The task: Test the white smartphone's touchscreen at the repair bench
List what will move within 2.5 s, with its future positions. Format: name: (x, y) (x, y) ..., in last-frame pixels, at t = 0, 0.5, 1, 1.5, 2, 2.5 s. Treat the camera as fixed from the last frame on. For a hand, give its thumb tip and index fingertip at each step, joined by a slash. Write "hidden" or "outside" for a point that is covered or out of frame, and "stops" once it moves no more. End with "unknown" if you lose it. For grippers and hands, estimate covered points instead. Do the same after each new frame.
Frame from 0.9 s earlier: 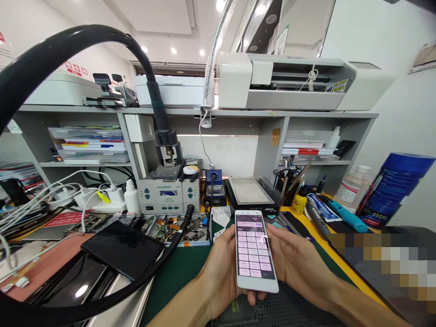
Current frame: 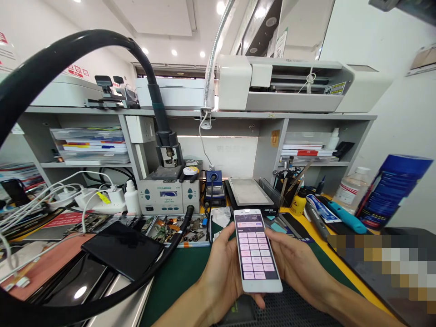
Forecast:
left hand: (238, 221)/(270, 239) (246, 243)/(267, 242) (244, 241)/(267, 241) (237, 220)/(270, 237) (239, 232)/(268, 239) (231, 221)/(269, 243)
right hand: (263, 227)/(246, 225) (264, 227)/(246, 228) (265, 226)/(247, 230) (266, 223)/(243, 228) (268, 222)/(246, 226) (268, 225)/(245, 236)

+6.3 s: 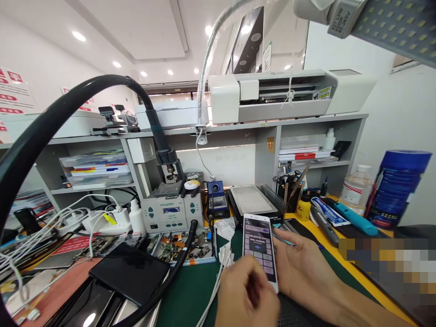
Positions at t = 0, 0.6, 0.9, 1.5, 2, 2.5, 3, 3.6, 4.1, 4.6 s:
white smartphone: (260, 252) (264, 256) (262, 260) stops
white cable bundle: (219, 277) (228, 317) outside hidden hidden hidden hidden hidden hidden hidden
left hand: (254, 268)/(252, 283) (245, 247)/(259, 245) (240, 235)/(269, 244) (233, 228)/(273, 246) (234, 229)/(272, 247) (237, 230)/(272, 245) stops
right hand: (272, 231)/(251, 227) (274, 229)/(251, 228) (273, 232)/(248, 233) (268, 235)/(246, 239) (266, 247)/(247, 232) (266, 251)/(247, 236) (268, 256)/(247, 236) (267, 246)/(247, 237) (265, 254)/(246, 239) (264, 257)/(247, 241)

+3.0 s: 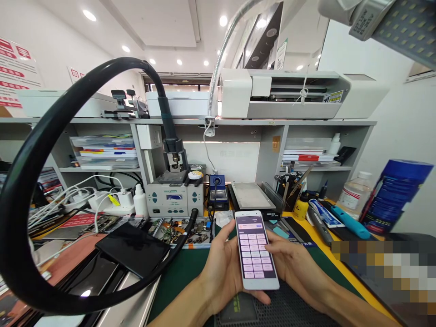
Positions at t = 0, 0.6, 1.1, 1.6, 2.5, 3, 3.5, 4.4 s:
right hand: (265, 245)/(246, 226) (264, 237)/(246, 227) (261, 243)/(245, 229) (260, 245)/(245, 231) (261, 238)/(245, 232) (262, 232)/(245, 232) (261, 232)/(247, 234) (272, 224)/(260, 213)

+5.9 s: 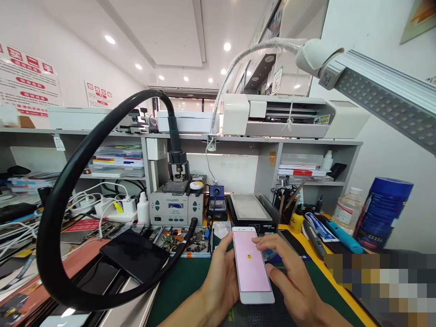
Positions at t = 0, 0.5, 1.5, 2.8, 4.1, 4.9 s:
left hand: (233, 231)/(260, 241) (234, 232)/(259, 242) (234, 232)/(261, 242) (230, 231)/(257, 245) (230, 232)/(251, 249) (231, 232)/(252, 249)
right hand: (269, 262)/(260, 253) (266, 265)/(256, 252) (268, 280)/(258, 267) (276, 249)/(263, 243) (259, 254)/(247, 243) (258, 256)/(245, 245)

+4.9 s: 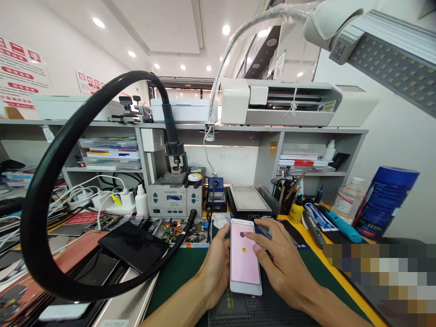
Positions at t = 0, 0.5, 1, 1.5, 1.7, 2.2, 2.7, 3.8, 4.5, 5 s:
right hand: (257, 246)/(245, 236) (256, 247)/(243, 236) (266, 242)/(253, 232) (266, 243)/(255, 231) (262, 250)/(248, 235) (255, 251)/(242, 235) (260, 249)/(248, 232) (255, 253)/(240, 235) (259, 254)/(245, 247) (255, 257)/(240, 241)

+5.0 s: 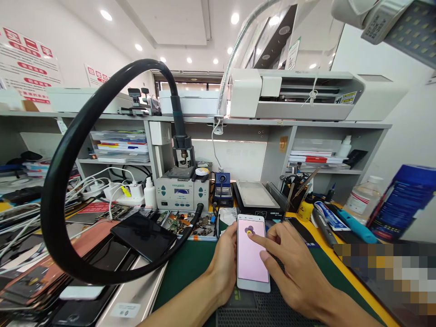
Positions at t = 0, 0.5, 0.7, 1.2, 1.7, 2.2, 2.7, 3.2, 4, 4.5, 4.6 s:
right hand: (264, 253)/(248, 236) (268, 254)/(255, 249) (271, 253)/(258, 251) (276, 249)/(263, 247) (270, 247)/(252, 232) (277, 244)/(259, 230) (270, 249)/(253, 231) (272, 246)/(256, 228) (265, 253)/(249, 233) (269, 252)/(253, 243) (268, 252)/(252, 241)

